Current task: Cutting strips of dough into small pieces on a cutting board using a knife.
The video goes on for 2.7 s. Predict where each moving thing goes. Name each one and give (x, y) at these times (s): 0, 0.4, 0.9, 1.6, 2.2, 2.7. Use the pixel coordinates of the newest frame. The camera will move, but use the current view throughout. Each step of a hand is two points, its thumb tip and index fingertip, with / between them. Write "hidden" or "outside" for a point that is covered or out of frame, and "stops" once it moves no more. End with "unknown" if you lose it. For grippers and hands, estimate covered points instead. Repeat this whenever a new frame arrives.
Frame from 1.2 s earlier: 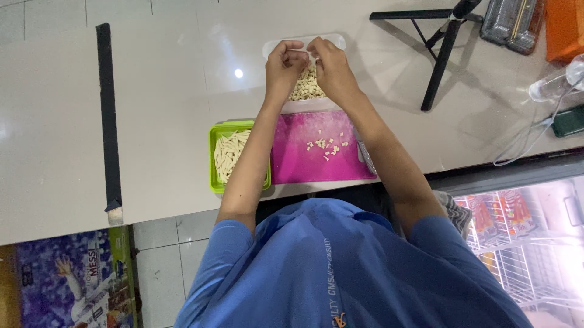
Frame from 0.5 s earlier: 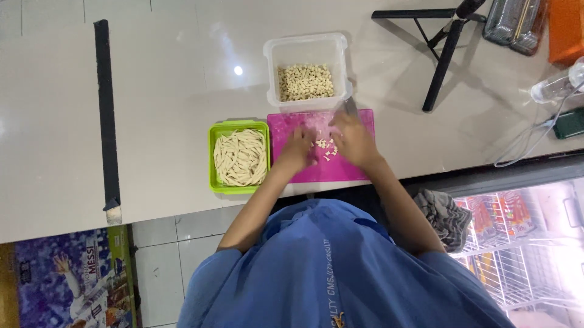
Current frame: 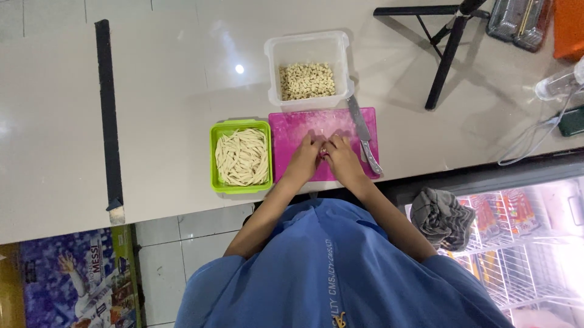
small cut dough pieces: (323, 149) (323, 151) (337, 131) (321, 48) hidden hidden
left hand: (318, 158)/(323, 138) (314, 155)/(318, 144) (315, 153)/(320, 143) (288, 64)/(291, 49) (309, 138)/(316, 127) (330, 168)/(322, 141)
right hand: (324, 158)/(323, 148) (328, 153)/(326, 150) (340, 124)/(335, 120) (323, 48)/(314, 47) (339, 74)/(329, 71) (330, 150)/(322, 133)

